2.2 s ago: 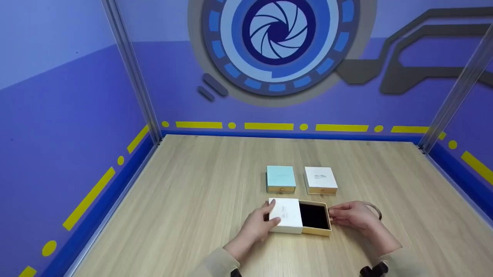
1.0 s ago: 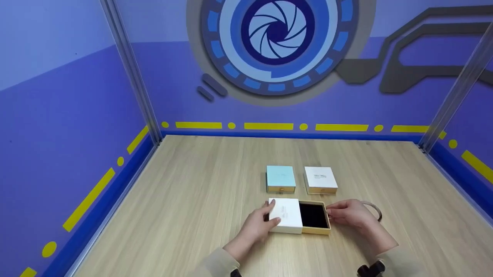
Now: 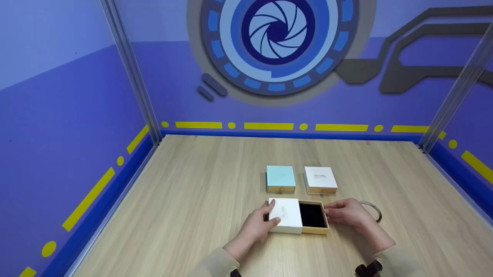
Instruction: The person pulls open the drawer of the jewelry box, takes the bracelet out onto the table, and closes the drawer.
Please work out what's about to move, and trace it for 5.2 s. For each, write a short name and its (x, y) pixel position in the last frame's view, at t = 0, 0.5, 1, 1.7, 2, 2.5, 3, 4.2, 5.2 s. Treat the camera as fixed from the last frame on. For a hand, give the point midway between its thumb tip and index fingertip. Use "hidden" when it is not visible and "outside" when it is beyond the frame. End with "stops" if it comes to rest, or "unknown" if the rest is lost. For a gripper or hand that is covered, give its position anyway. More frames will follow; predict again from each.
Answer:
right hand: (326, 214) (325, 214) (323, 213) (318, 212) (317, 212) (316, 212) (314, 212) (308, 212) (303, 212)

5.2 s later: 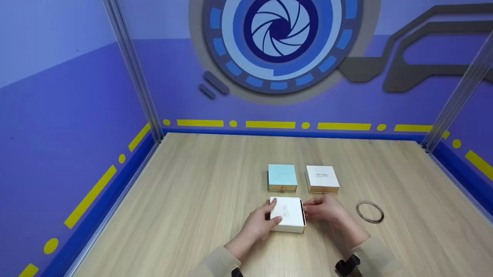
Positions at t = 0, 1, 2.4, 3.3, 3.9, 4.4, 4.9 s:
white jewelry box: (287, 214) (287, 214) (287, 214) (286, 212) (282, 211) stops
left hand: (281, 210) (282, 209) (283, 213) (273, 209) (269, 204) stops
right hand: (304, 211) (303, 210) (300, 201) (304, 209) (299, 219) (297, 213) (294, 210)

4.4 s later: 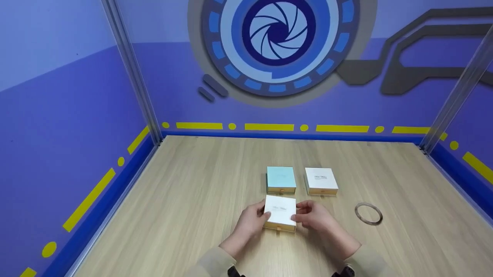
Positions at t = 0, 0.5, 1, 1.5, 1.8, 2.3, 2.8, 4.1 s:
white jewelry box: (280, 212) (277, 211) (265, 209) (252, 203) (244, 198) (239, 190) (236, 181) (237, 180)
left hand: (271, 207) (269, 208) (256, 206) (244, 200) (237, 196) (229, 188) (227, 180) (229, 179)
right hand: (295, 215) (293, 212) (279, 209) (266, 203) (259, 198) (252, 190) (250, 183) (249, 180)

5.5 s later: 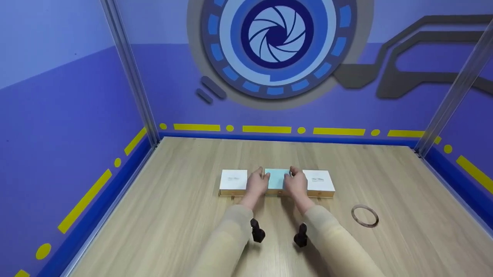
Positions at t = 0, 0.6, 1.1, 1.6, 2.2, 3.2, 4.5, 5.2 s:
light blue jewelry box: (277, 181) (278, 181) (278, 184) (277, 188) (278, 196) (281, 217) stops
left hand: (267, 172) (270, 178) (270, 181) (269, 186) (269, 193) (271, 213) (273, 215) (276, 216)
right hand: (292, 173) (292, 179) (292, 181) (292, 185) (292, 193) (296, 213) (292, 210) (302, 209)

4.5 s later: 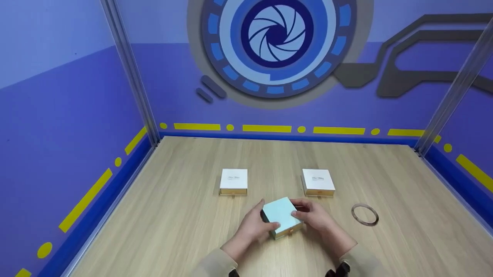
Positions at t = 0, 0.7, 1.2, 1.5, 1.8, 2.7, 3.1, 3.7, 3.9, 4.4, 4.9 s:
right hand: (292, 209) (302, 208) (301, 217) (301, 216) (300, 213) (298, 211) (298, 211) (298, 211) (298, 210) (301, 214) (301, 215)

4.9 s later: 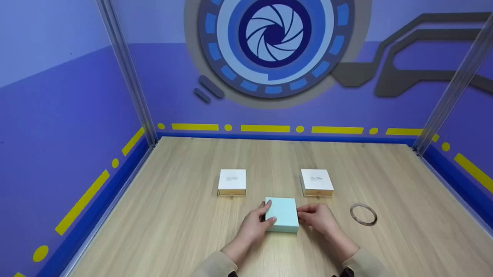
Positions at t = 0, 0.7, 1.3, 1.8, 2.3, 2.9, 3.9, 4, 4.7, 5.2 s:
light blue jewelry box: (281, 215) (281, 215) (281, 214) (283, 215) (284, 215) (287, 215) (289, 215) stops
right hand: (299, 216) (300, 217) (301, 217) (304, 217) (308, 218) (311, 219) (316, 219) (316, 219) (319, 219) (321, 220)

